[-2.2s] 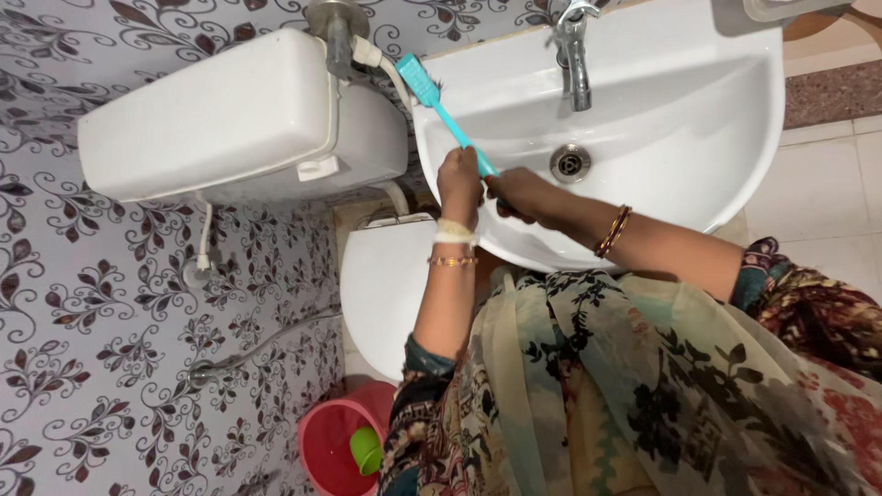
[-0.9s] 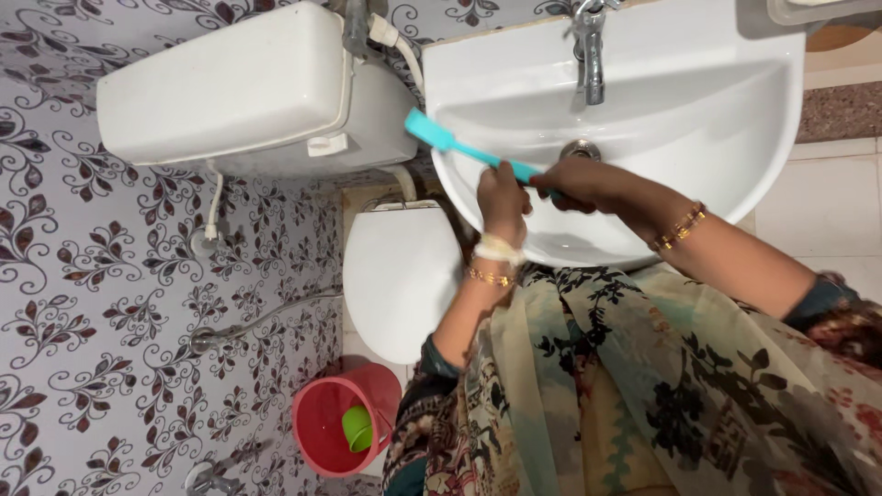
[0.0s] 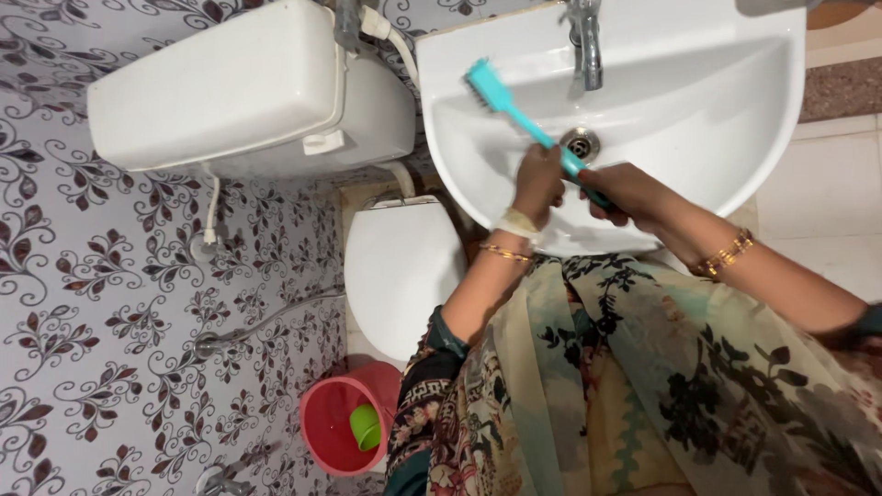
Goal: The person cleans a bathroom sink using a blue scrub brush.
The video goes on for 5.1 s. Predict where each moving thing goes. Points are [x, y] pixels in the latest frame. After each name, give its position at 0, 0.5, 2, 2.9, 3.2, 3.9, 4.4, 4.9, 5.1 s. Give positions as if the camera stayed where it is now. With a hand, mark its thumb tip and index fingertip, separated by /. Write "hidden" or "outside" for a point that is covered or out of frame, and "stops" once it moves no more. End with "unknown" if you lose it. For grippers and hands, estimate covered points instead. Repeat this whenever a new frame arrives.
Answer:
turquoise long-handled scrub brush: [535, 132] [505, 143] [570, 91] [536, 121] [600, 95] [603, 101] [591, 103] [553, 104] [598, 97]
left hand: [557, 143]/[561, 152] [521, 158]/[524, 172] [571, 117]/[571, 129] [556, 140]/[561, 157] [612, 125]/[618, 138] [592, 122]/[604, 130] [583, 124]/[597, 128] [553, 118]/[565, 124] [590, 120]/[595, 122]
right hand: [581, 172]/[586, 199] [550, 184]/[556, 212] [575, 157]/[569, 181] [586, 193]/[562, 184] [627, 163]/[624, 193] [597, 163]/[585, 188] [585, 164]/[578, 186] [568, 162]/[566, 187] [604, 155]/[603, 183]

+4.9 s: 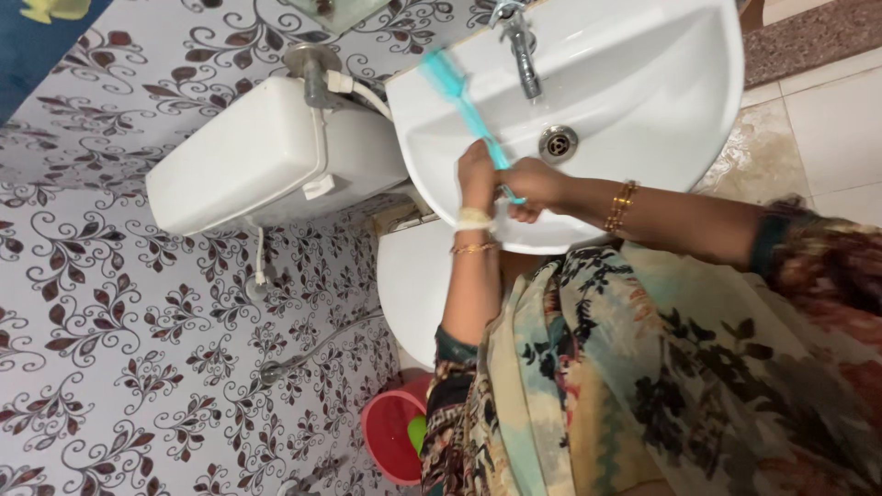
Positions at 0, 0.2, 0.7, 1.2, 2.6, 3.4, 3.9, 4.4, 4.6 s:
turquoise long-handled scrub brush: [477, 127] [515, 112] [510, 125] [584, 94] [642, 76] [591, 90] [634, 71] [677, 65] [630, 69]
left hand: [485, 138]/[500, 140] [518, 132]/[527, 132] [528, 147]/[542, 152] [601, 119]/[609, 126] [654, 108]/[646, 122] [620, 117]/[627, 127] [647, 92]/[660, 94] [688, 95]/[702, 106] [649, 99]/[662, 111]
right hand: [497, 176]/[504, 198] [527, 163]/[537, 188] [547, 165]/[552, 193] [616, 148]/[611, 179] [665, 137]/[678, 173] [634, 146]/[641, 174] [663, 121]/[672, 154] [696, 128]/[713, 165] [670, 126]/[681, 162]

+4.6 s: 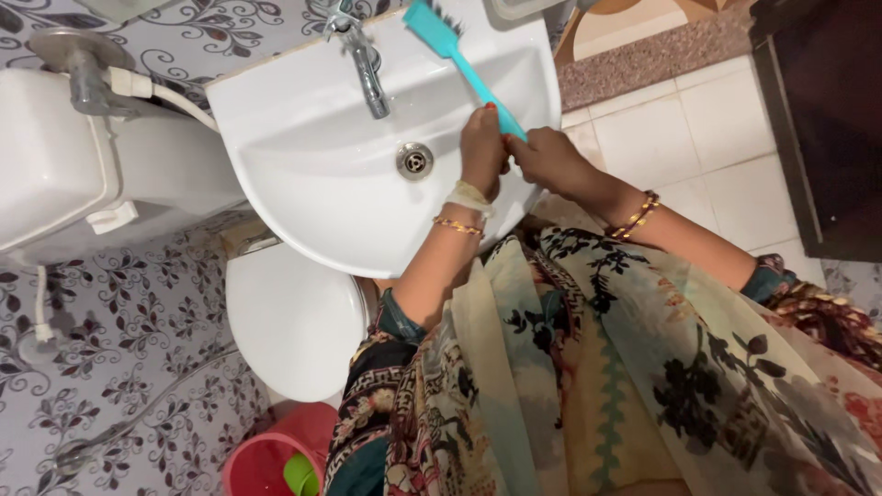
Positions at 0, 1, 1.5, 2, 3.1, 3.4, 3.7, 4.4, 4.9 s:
turquoise long-handled scrub brush: [473, 79] [421, 95] [419, 91] [436, 83] [477, 58] [551, 67] [483, 57] [439, 94] [417, 73]
left hand: [494, 109]/[507, 120] [429, 124]/[436, 137] [420, 119]/[433, 134] [446, 101]/[453, 125] [493, 87]/[509, 107] [562, 92]/[574, 122] [497, 88]/[510, 110] [454, 120]/[468, 135] [449, 102]/[457, 121]
right hand: [513, 137]/[527, 171] [608, 168]/[585, 170] unknown

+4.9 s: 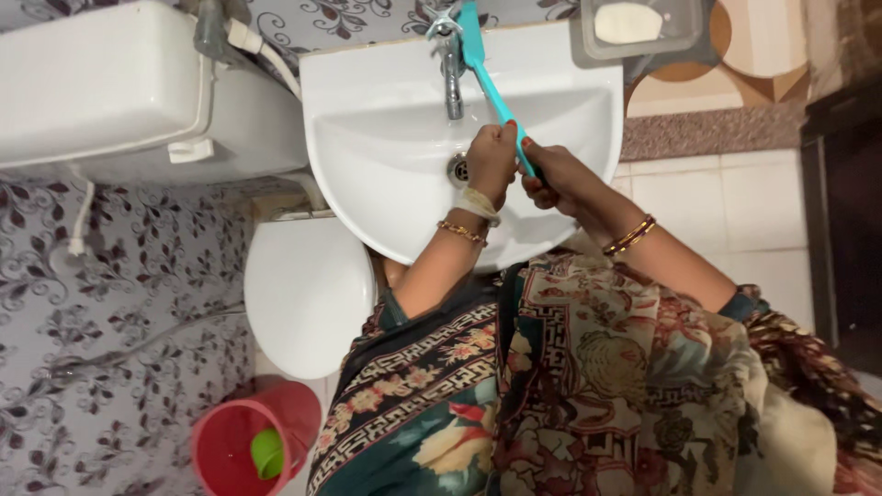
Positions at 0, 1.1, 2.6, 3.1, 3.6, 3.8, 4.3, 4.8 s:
turquoise long-handled scrub brush: [493, 94] [492, 113] [384, 141] [392, 128] [417, 122] [334, 136] [367, 138] [382, 129]
left hand: [514, 126]/[516, 145] [516, 146]/[512, 157] [401, 162]/[411, 178] [405, 155]/[413, 166] [434, 156]/[438, 170] [361, 158]/[376, 177] [391, 164]/[400, 178] [407, 151]/[413, 167]
right hand: [529, 142]/[528, 173] [524, 161]/[527, 189] [409, 186]/[408, 208] [410, 184]/[403, 204] [430, 181]/[427, 204] [374, 179]/[379, 208] [402, 187]/[402, 212] [415, 178]/[418, 201]

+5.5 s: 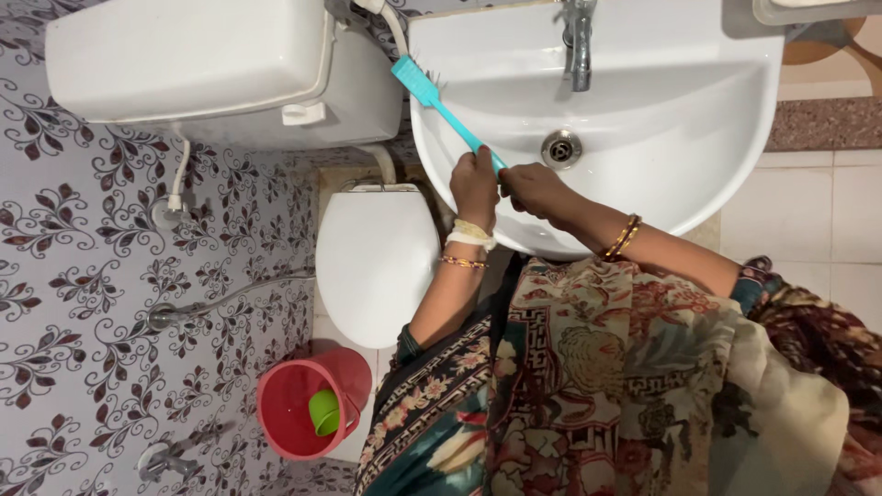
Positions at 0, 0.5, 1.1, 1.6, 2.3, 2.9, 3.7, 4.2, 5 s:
turquoise long-handled scrub brush: [458, 127] [560, 124] [572, 116] [607, 122] [700, 110] [683, 118] [767, 80] [811, 85] [787, 68]
left hand: [486, 147]/[494, 168] [577, 159]/[576, 174] [590, 155]/[587, 175] [635, 153]/[629, 177] [733, 123]/[735, 140] [695, 145]/[695, 166] [772, 124]/[753, 132] [807, 125]/[790, 131] [792, 108]/[795, 123]
right hand: [506, 170]/[509, 194] [585, 199]/[576, 215] [604, 186]/[593, 206] [651, 184]/[643, 208] [762, 153]/[761, 171] [726, 175]/[713, 211] [817, 147]/[779, 177] [836, 160]/[806, 190] [798, 145]/[788, 172]

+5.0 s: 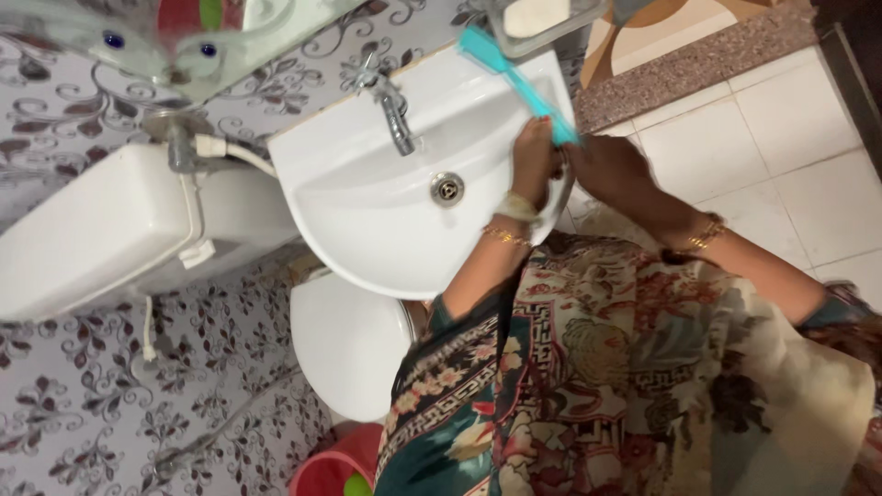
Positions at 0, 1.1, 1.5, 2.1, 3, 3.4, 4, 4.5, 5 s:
turquoise long-handled scrub brush: [524, 90] [517, 133] [526, 131] [519, 130] [452, 140] [465, 128] [448, 112] [472, 102] [506, 93]
left hand: [544, 119]/[555, 129] [523, 163]/[529, 160] [547, 157]/[543, 159] [540, 156]/[533, 168] [474, 157]/[485, 171] [499, 143]/[497, 156] [473, 134]/[481, 143] [497, 135]/[506, 143] [526, 124]/[542, 121]
right hand: [566, 146]/[581, 165] [548, 203]/[551, 210] [564, 190]/[565, 212] [551, 187]/[553, 215] [498, 181]/[506, 211] [510, 171]/[515, 201] [498, 157]/[503, 187] [513, 168]/[508, 179] [539, 147]/[535, 174]

